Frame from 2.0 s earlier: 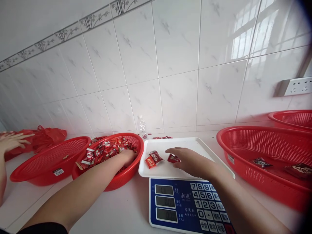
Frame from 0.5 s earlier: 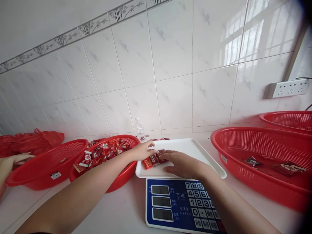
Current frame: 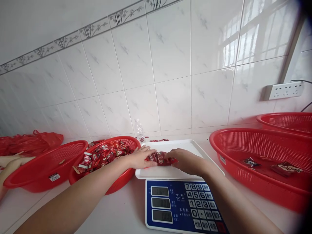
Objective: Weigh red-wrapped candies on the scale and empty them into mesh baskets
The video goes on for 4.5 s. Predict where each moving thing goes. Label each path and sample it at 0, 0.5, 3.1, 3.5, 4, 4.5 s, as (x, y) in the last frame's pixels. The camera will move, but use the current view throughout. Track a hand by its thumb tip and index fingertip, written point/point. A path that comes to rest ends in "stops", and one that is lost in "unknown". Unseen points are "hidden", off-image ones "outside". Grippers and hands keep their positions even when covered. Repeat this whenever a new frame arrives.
bunch of red-wrapped candies: (159, 158) (157, 167) (155, 161) (155, 161) (156, 161) (160, 162)
left hand: (157, 165)/(157, 151) (157, 174)/(160, 159) unknown
right hand: (175, 164)/(163, 162) (172, 156)/(163, 152) (170, 139)/(174, 148) (199, 117)/(199, 123) (167, 149)/(164, 146) (169, 159)/(162, 160)

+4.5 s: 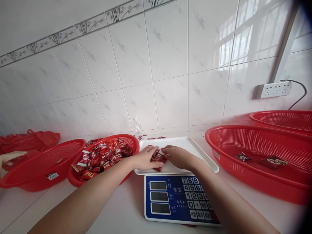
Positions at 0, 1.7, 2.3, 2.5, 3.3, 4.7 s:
left hand: (164, 163)/(158, 147) (160, 146)/(159, 143) (153, 147)/(153, 141) (160, 148)/(157, 143) (166, 150)/(162, 152) (79, 136)/(79, 137)
right hand: (166, 155)/(160, 156) (168, 154)/(160, 150) (167, 160)/(158, 154) (168, 156)/(161, 150) (170, 152)/(165, 146) (162, 166)/(157, 155)

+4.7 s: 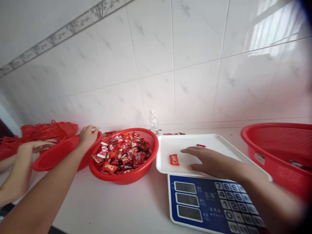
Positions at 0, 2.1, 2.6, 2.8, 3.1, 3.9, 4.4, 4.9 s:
handful of red-wrapped candies: hidden hidden hidden hidden (147, 148) (176, 145) (186, 151) (183, 152)
right hand: (191, 167)/(181, 152) (187, 158)/(177, 147) (188, 158)/(178, 147) (188, 158)/(178, 147) (189, 156)/(179, 146) (193, 155)/(183, 143) (197, 160)/(182, 155) (189, 161)/(178, 153)

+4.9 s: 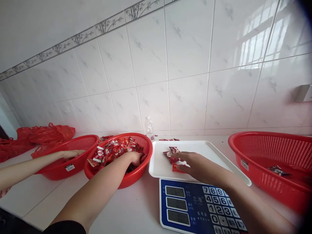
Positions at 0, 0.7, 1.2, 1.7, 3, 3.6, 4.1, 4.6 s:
handful of red-wrapped candies: (173, 156) (173, 156) (173, 156) (173, 155) (167, 156) stops
small red candy packet: (178, 168) (178, 168) (178, 168) (181, 166) (183, 160) (184, 164) stops
red-and-white wrapped candy: hidden hidden hidden hidden hidden hidden (155, 136) (166, 147)
left hand: (141, 167)/(144, 160) (140, 141)/(136, 144) (168, 148)/(166, 148) (173, 153)/(171, 147) unknown
right hand: (178, 165)/(169, 157) (180, 161)/(172, 152) (185, 160)/(175, 151) (184, 167)/(170, 163) (182, 162)/(174, 153) (182, 166)/(172, 164) (184, 166)/(173, 158) (182, 157)/(177, 151)

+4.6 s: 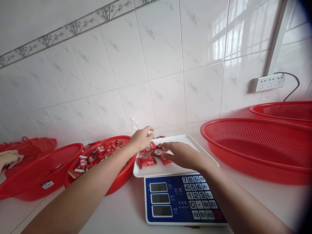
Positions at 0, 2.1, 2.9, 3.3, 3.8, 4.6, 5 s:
handful of red-wrapped candies: (152, 155) (152, 155) (152, 155) (160, 155) (152, 153) (147, 155) (147, 155)
small red candy packet: (166, 160) (166, 160) (166, 160) hidden hidden (169, 139) (229, 138)
right hand: (161, 154)/(158, 149) (163, 157)/(157, 154) (164, 155)/(160, 151) (170, 160)/(163, 157) (156, 165)/(152, 152) (169, 137)/(170, 139) (228, 136)/(226, 132)

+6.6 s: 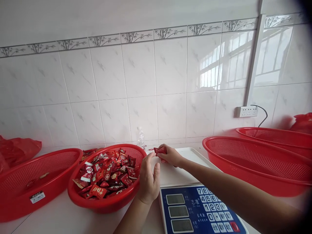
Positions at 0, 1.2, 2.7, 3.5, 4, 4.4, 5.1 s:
handful of red-wrapped candies: (160, 151) hidden hidden (245, 162) stops
pair of red-wrapped candies: hidden hidden hidden hidden hidden (139, 152) (164, 163)
right hand: (159, 154)/(158, 151) (218, 151)/(216, 148) (220, 150)/(214, 143) (178, 176)/(168, 166) (179, 175)/(168, 165) (178, 174)/(168, 164) (180, 171)/(171, 163)

